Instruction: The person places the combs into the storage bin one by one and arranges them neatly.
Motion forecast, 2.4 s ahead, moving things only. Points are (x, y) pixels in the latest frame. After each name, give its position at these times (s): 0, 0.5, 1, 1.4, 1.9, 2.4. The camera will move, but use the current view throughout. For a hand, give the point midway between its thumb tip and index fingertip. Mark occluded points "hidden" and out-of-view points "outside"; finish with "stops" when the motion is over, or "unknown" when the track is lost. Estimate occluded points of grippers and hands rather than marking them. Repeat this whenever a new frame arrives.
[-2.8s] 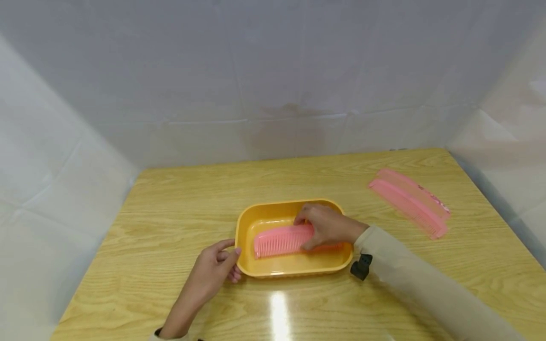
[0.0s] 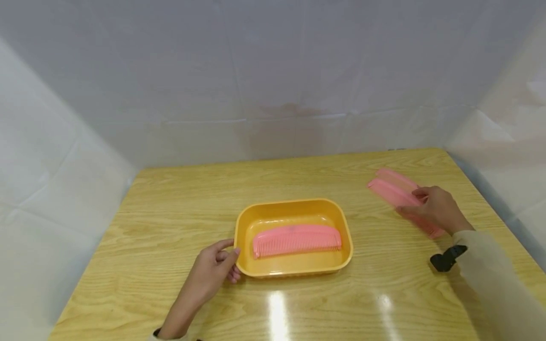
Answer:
pink plastic comb: hidden (406, 204) (402, 200) (393, 195) (376, 192) (359, 192)

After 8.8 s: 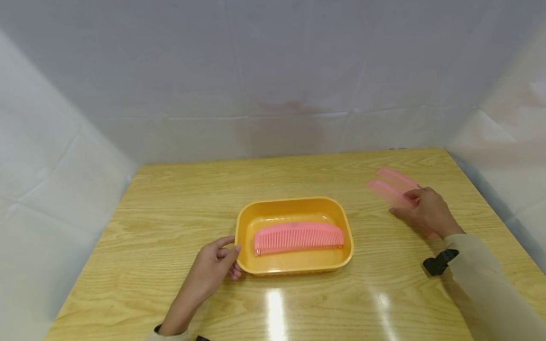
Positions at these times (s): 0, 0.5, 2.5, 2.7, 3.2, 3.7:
pink plastic comb: (404, 206) (403, 206) (378, 193) (369, 191) (346, 191) (323, 197)
right hand: (386, 202) (385, 202) (364, 191) (357, 191) (336, 192) (316, 198)

